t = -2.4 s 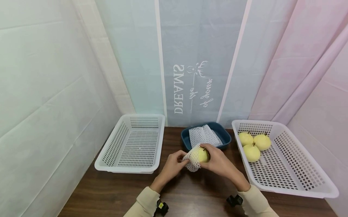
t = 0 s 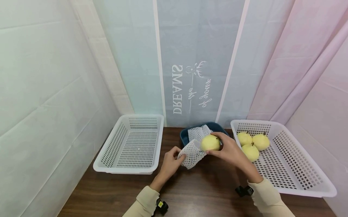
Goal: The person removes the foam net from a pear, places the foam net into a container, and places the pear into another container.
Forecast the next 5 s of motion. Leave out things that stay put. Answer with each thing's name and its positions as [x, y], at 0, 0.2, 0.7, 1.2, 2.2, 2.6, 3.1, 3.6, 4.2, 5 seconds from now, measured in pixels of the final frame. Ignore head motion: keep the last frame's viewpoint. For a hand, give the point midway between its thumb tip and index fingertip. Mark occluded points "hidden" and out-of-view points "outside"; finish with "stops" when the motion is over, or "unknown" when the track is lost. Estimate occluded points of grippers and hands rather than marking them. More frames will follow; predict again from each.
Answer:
yellow pear: [210, 143] [213, 142] [218, 140] [223, 137] [231, 133] [235, 133] [241, 132] [248, 132] [257, 132] [263, 137]
white foam net: [191, 154] [191, 152] [191, 149] [191, 146] [194, 140] [195, 136] [196, 135] stops
left hand: [187, 156] [187, 156] [187, 154] [188, 152] [192, 143] [193, 141] [194, 138] [196, 138] [194, 134] [205, 140]
right hand: [212, 143] [214, 142] [220, 139] [225, 136] [233, 132] [237, 131] [243, 130] [250, 130] [260, 131] [267, 135]

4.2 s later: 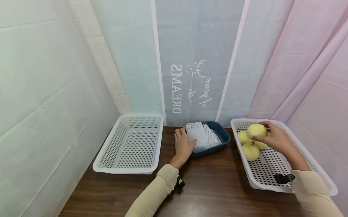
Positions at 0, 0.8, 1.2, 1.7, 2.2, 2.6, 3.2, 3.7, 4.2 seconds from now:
yellow pear: [257, 132] [263, 137] [264, 140] [265, 145] [266, 148] [266, 151] stops
left hand: [194, 134] [205, 140] [209, 144] [212, 146] [213, 149] [212, 150] [212, 150] [211, 148] [209, 146]
right hand: [260, 131] [267, 134] [269, 139] [271, 143] [271, 148] [271, 150] [272, 151] [272, 148] [271, 140]

